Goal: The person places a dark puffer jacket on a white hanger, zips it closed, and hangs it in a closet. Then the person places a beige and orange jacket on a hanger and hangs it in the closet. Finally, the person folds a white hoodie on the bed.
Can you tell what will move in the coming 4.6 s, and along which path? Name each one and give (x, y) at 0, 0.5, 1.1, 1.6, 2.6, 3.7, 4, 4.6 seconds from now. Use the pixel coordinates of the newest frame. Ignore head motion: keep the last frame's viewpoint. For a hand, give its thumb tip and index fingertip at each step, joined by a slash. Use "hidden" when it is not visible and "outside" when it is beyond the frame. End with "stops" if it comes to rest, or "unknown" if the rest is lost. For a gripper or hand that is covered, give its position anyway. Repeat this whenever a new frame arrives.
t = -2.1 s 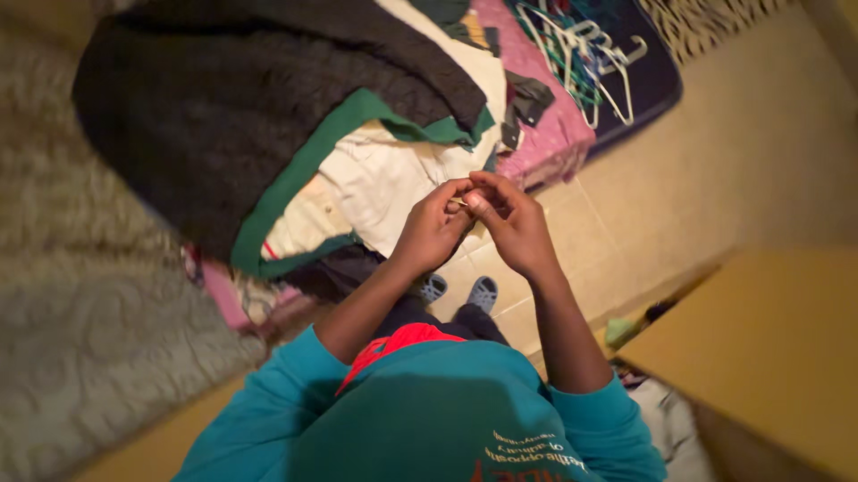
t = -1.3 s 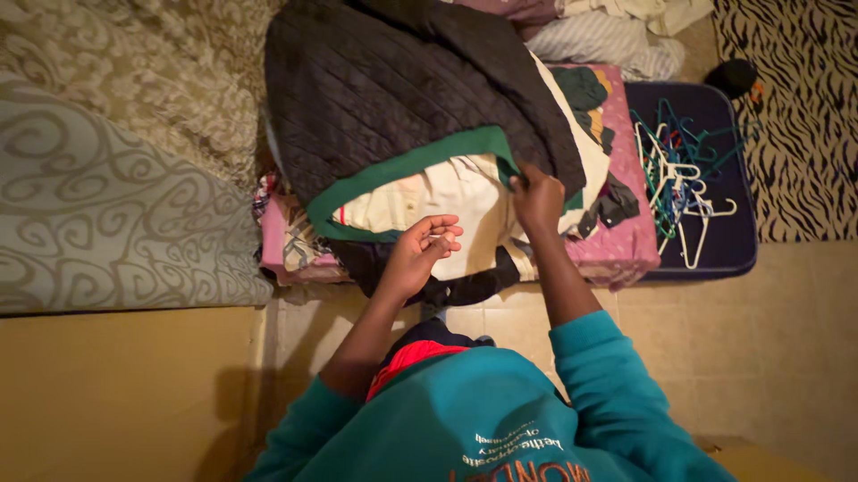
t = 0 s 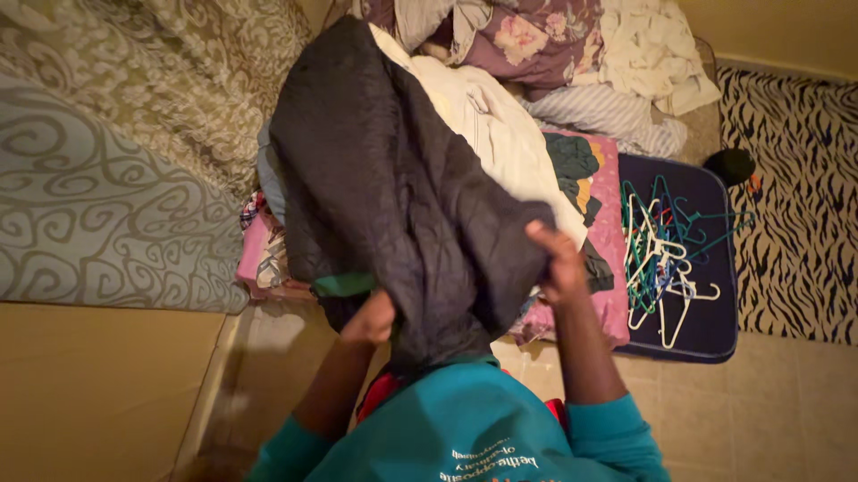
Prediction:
cream racing jacket with logos and dark quilted lining: (416, 201) (463, 181) (421, 186) (391, 176) (388, 202) (397, 196) (422, 172) (404, 170)
left hand: (416, 278)/(433, 275) (392, 222)/(424, 239) (432, 243)/(445, 240) (469, 224)/(477, 205) (399, 251)/(410, 234) (400, 188)/(404, 153) (385, 157)/(388, 133) (440, 218)/(439, 195)
right hand: (539, 230)/(530, 222) (502, 281)/(508, 255) (532, 241)/(563, 199) (450, 253)/(477, 243) (462, 235)/(454, 222) (490, 237)/(482, 226) (643, 190)/(636, 159) (472, 248)/(474, 230)

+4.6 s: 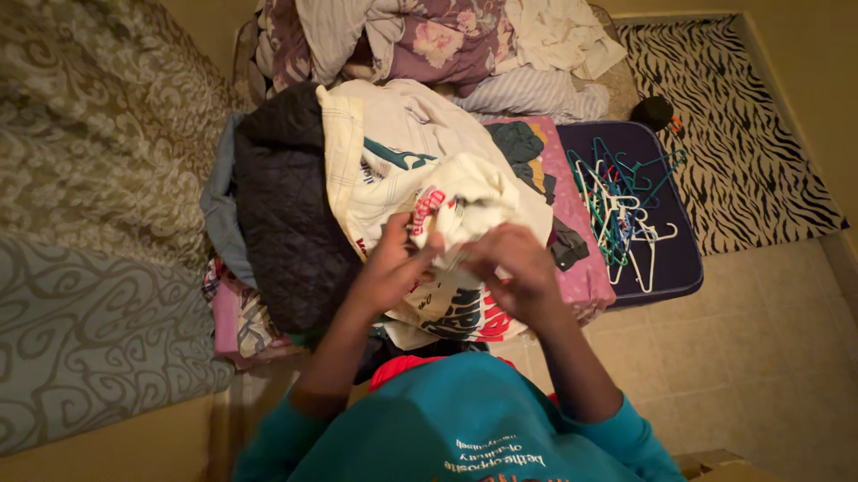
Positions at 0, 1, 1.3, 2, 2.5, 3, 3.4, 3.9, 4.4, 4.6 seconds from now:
cream racing jacket with logos and dark quilted lining: (389, 214) (393, 241) (395, 246) (407, 224) (431, 197) (415, 214) (423, 220) (429, 229) (409, 230) (420, 229)
left hand: (427, 245)/(418, 220) (557, 333)/(554, 281) (440, 319)/(451, 284) (310, 148)/(331, 163) (360, 131)/(330, 126) (510, 241)/(494, 223) (550, 270)/(543, 249) (574, 284)/(566, 264) (537, 299)/(542, 303) (442, 234)/(480, 209)
right hand: (470, 268)/(469, 252) (446, 245)/(440, 233) (449, 248)/(443, 236) (565, 305)/(554, 294) (696, 205)/(700, 193) (520, 257)/(520, 244) (543, 243)/(539, 232) (526, 229)/(516, 224) (536, 226)/(522, 215) (540, 232)/(525, 214)

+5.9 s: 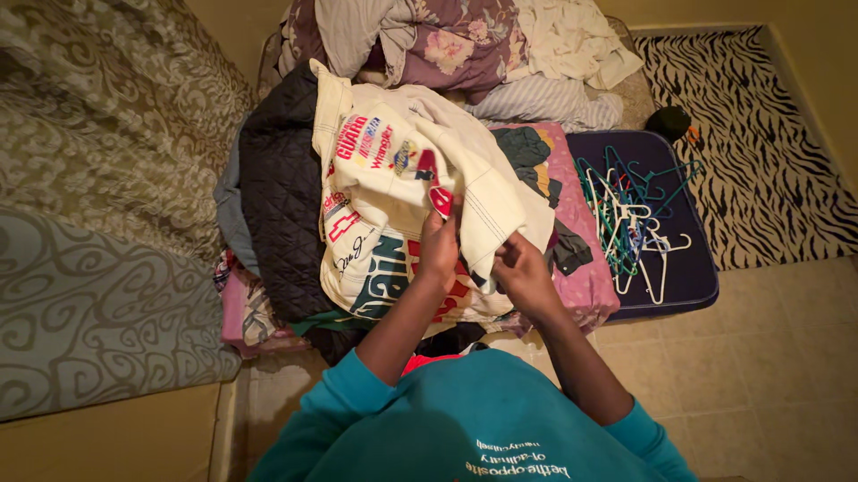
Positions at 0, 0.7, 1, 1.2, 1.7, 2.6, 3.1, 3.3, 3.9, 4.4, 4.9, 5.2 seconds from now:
cream racing jacket with logos and dark quilted lining: (382, 201) (390, 199) (388, 210) (390, 211) (385, 210) (428, 236) (422, 145) (399, 164) (432, 220) (438, 216) (443, 217) (440, 209)
left hand: (452, 197)/(463, 191) (411, 193)/(427, 183) (463, 237)/(467, 237) (451, 275)/(460, 268) (364, 260)/(376, 250) (385, 190)/(404, 178) (260, 129)/(235, 99) (267, 116)/(230, 101) (494, 287)/(505, 245) (386, 251)/(381, 224) (413, 242)/(401, 237) (416, 230)/(407, 223)
right hand: (487, 258)/(484, 237) (518, 258)/(525, 217) (638, 214)/(649, 203) (624, 203)/(656, 184) (325, 159)/(371, 117) (564, 160)/(559, 146) outside (469, 47)/(491, 8) (447, 207)/(439, 211) (459, 196)/(448, 202) (548, 168)/(532, 170) (476, 216)/(501, 175)

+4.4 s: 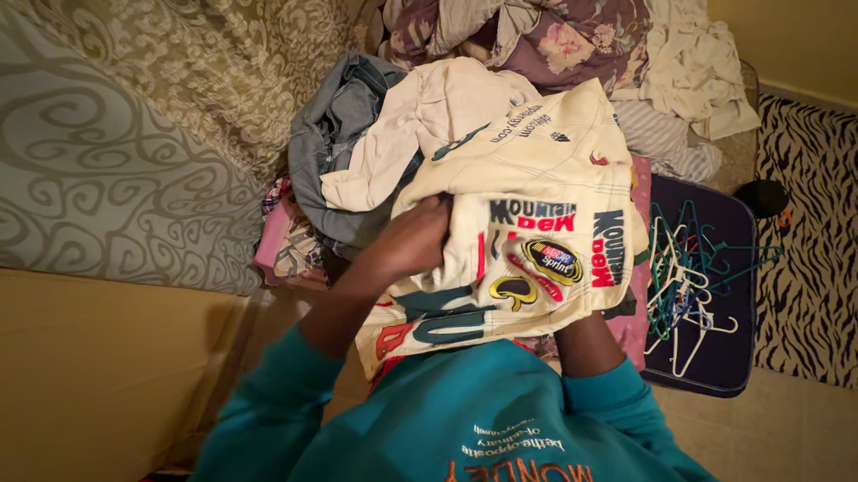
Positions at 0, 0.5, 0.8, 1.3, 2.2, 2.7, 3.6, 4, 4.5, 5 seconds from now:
cream racing jacket with logos and dark quilted lining: (509, 228) (511, 229) (517, 224) (519, 211) (522, 219) (515, 221) (529, 210) (533, 209) (526, 209) (526, 213)
left hand: (447, 245)/(451, 217) (471, 242)/(461, 233) (486, 236)/(478, 226) (333, 168)/(329, 154) (494, 269)/(508, 257) (468, 267)/(478, 252) (471, 277)/(469, 250) (504, 249)/(513, 244) (498, 266)/(509, 244) (503, 234)/(521, 214)
right hand: (538, 215)/(521, 215) (643, 219)/(622, 213) (552, 244)/(593, 211) (703, 123)/(720, 108) (500, 274)/(513, 259) (525, 251)/(534, 220) (654, 119)/(663, 97) (503, 268)/(539, 243) (475, 280)/(496, 274) (581, 212)/(555, 212)

